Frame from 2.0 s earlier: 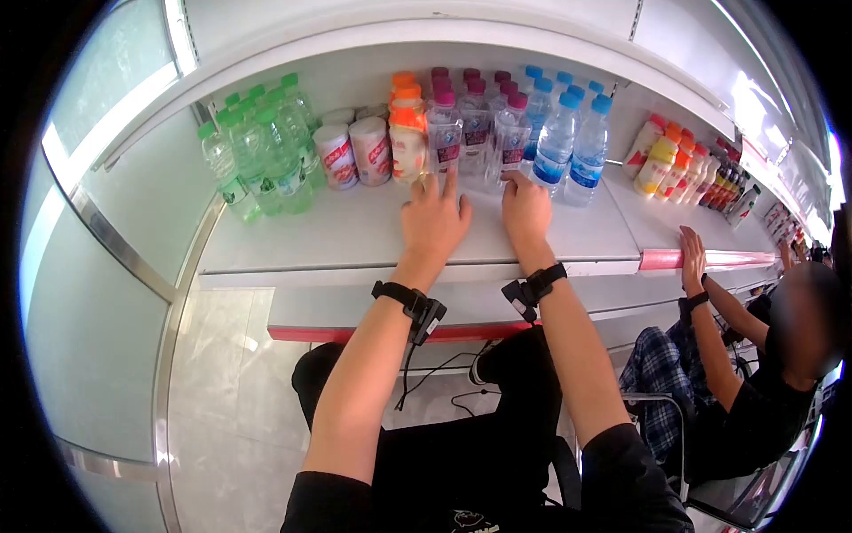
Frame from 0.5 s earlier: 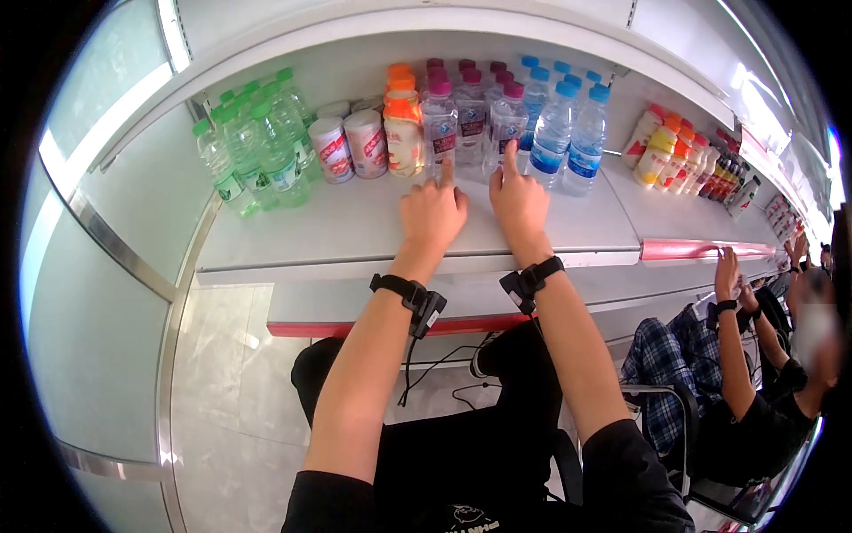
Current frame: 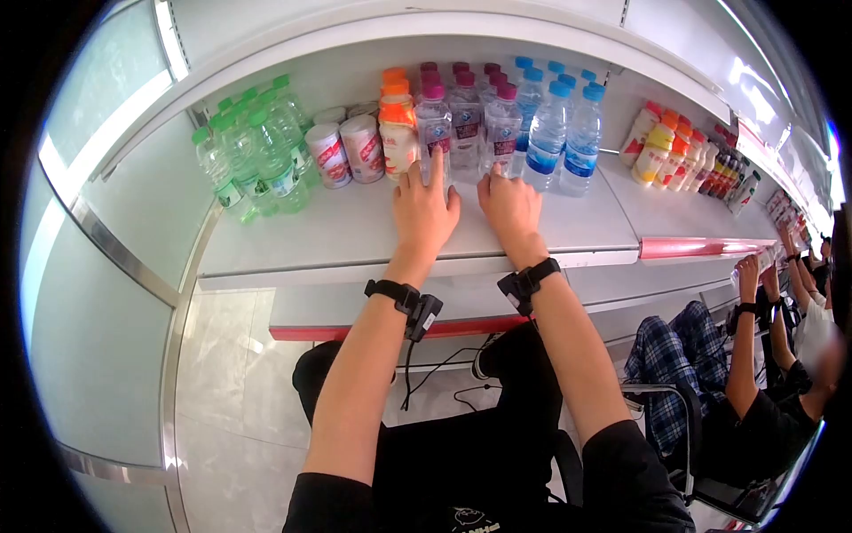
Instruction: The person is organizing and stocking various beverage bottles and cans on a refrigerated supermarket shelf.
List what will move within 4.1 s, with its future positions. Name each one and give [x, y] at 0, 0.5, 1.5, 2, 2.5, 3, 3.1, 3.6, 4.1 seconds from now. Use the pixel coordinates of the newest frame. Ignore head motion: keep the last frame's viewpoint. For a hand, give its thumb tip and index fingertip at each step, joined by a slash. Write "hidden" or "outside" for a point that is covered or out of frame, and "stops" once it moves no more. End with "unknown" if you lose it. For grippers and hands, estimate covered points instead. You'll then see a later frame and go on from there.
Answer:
clear water bottle with purple cap: [434, 129] [436, 132] [455, 130] stops
left hand: [449, 186]/[435, 144] [446, 188]/[416, 146] [464, 194]/[457, 169] [419, 179]/[415, 168] [370, 157]/[361, 131] [372, 153]/[348, 139] [371, 151]/[347, 136] [384, 154]/[365, 127] [380, 163]/[360, 141]
right hand: [488, 175]/[497, 160] [496, 168]/[504, 159] [482, 173]/[486, 160] [473, 172]/[483, 183] stops

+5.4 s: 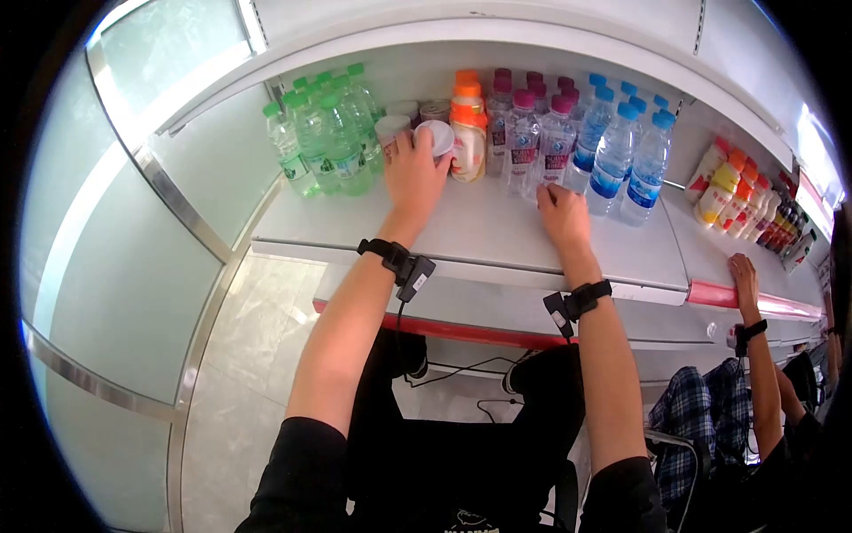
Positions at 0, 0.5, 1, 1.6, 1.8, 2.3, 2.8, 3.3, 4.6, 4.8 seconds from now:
white can with red label: [434, 148] [394, 168] [385, 163] [380, 162] stops
left hand: [448, 152]/[426, 136] [405, 153]/[374, 135] [396, 172]/[363, 137] [389, 185]/[382, 183] [388, 187]/[380, 183] [379, 187]/[376, 182] stops
right hand: [539, 185]/[543, 192] [539, 185]/[542, 191] [540, 184]/[545, 193] [522, 183]/[532, 196] [439, 181]/[444, 184] [395, 130]/[403, 137] [418, 107]/[406, 117] [412, 114]/[394, 124] [401, 118]/[382, 125] [404, 121]/[389, 129]

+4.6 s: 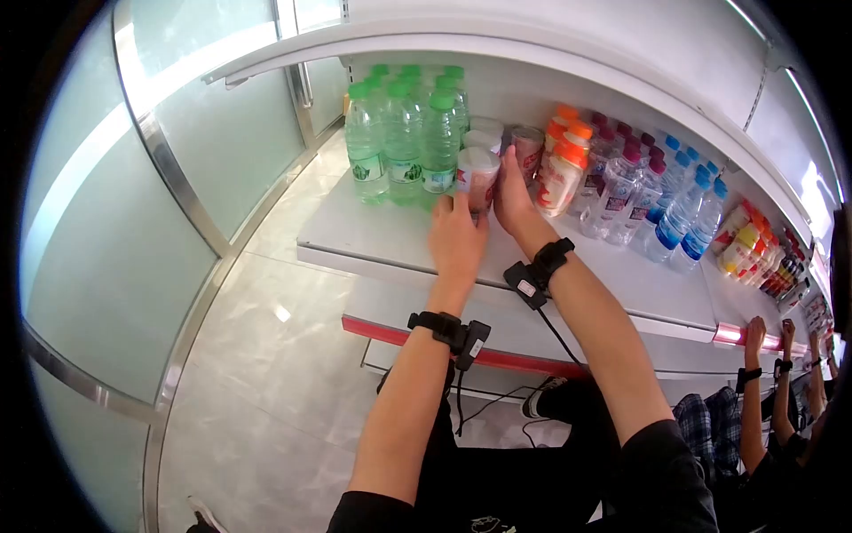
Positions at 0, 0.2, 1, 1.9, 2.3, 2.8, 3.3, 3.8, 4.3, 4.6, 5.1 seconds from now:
white can with red label: [477, 180] [478, 182] [474, 184] [511, 193] [520, 194] [539, 196] [568, 198] [577, 184] [606, 184] stops
white can with red label: [482, 145] [482, 145] [482, 145] [482, 145] [482, 145] [482, 145] [482, 145] [482, 145] [492, 166] [503, 180] [519, 200]
left hand: [482, 212]/[469, 201] [481, 211]/[469, 202] [477, 209]/[456, 190] [481, 208]/[458, 186] [480, 209]/[456, 184] [487, 215]/[466, 189] [506, 234]/[511, 204] [525, 217]/[529, 184] [500, 185]/[501, 151] [516, 186]/[516, 160] [541, 188]/[522, 141]
right hand: [511, 141]/[478, 141] [513, 144]/[483, 146] [518, 146]/[485, 158] [606, 243]/[603, 243] [609, 246]/[608, 249] stops

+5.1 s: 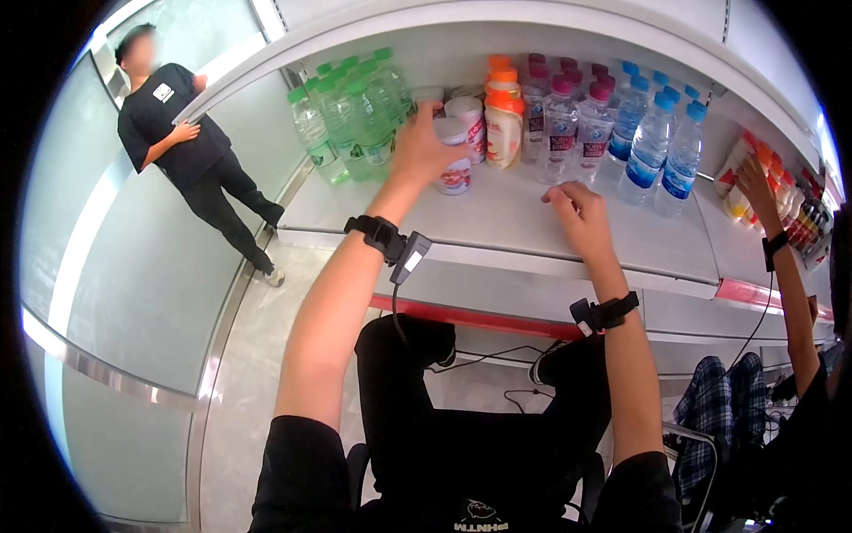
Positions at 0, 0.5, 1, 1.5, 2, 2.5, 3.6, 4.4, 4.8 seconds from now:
white can with red label: [451, 157] [460, 153] [469, 149] [467, 150] [467, 150] [467, 150] [431, 133] stops
left hand: [466, 141]/[439, 101] [469, 172]/[449, 149] [483, 169]/[458, 137] [421, 129]/[424, 103] [436, 123]/[426, 86] [437, 125]/[427, 102] [440, 148]/[422, 132] [442, 137]/[436, 140] [446, 147]/[425, 133]

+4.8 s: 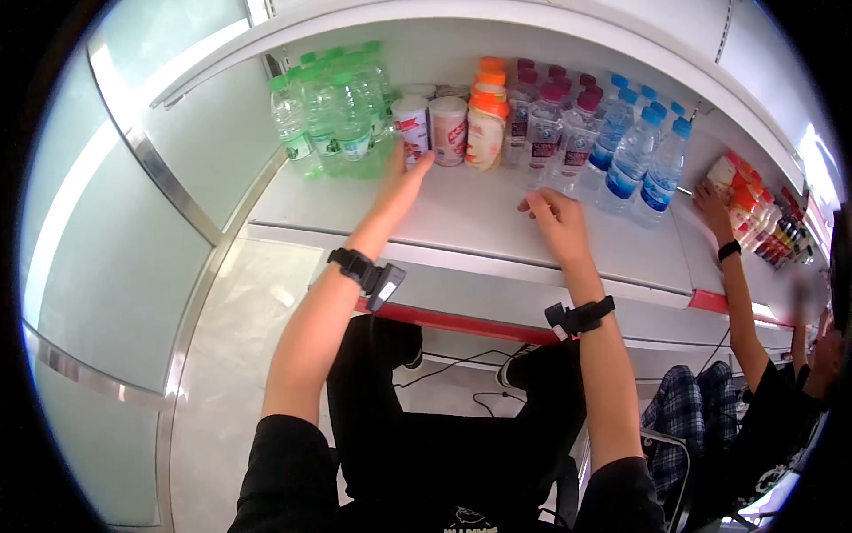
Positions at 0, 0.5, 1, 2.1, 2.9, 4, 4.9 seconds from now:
clear water bottle with purple cap: [576, 143] [576, 143] [576, 143] [576, 143] [576, 143] [577, 143] [595, 150]
left hand: [427, 147]/[405, 131] [422, 192]/[416, 182] [422, 192]/[418, 187] [421, 191]/[418, 188] [419, 192]/[415, 189] [414, 188]/[410, 196] [476, 184]/[471, 177]
right hand: [530, 191]/[526, 201] [532, 192]/[528, 202] [535, 189]/[530, 202] [564, 184]/[569, 173] [572, 186]/[570, 184] [551, 169]/[579, 164] [568, 186]/[590, 186]

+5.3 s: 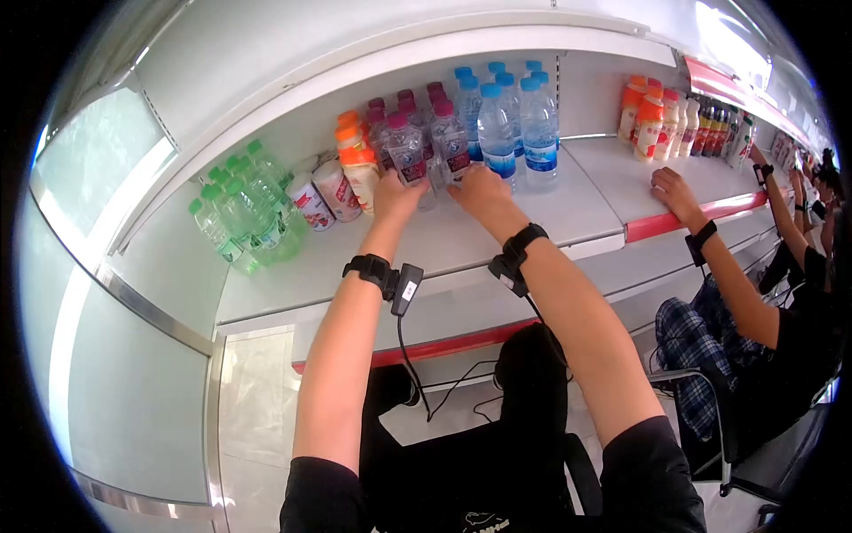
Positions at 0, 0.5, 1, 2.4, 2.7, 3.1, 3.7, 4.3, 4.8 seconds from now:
clear water bottle with purple cap: [409, 160] [413, 143] stops
clear water bottle with purple cap: [451, 147] [451, 123] stops
clear water bottle with purple cap: [381, 141] [384, 150] [393, 159] [463, 165] stops
clear water bottle with purple cap: [377, 107] [377, 107] [377, 107] [392, 137] [382, 124] [415, 172] [435, 174] stops
white drink bottle with orange cap: [359, 171] [359, 171] [359, 171] [359, 171] [359, 171] [359, 171] [359, 171] [382, 162] [390, 145]
left hand: [426, 178]/[404, 170] [418, 158]/[398, 146] [387, 131]/[376, 113] [385, 102]/[383, 90] [371, 75]/[360, 70] [399, 135]/[390, 116] [435, 198]/[410, 174] [389, 188]/[372, 184] [406, 181]/[400, 172]
right hand: [450, 185]/[473, 172] [503, 241]/[504, 238] [505, 246]/[509, 244] [473, 201]/[482, 176] stops

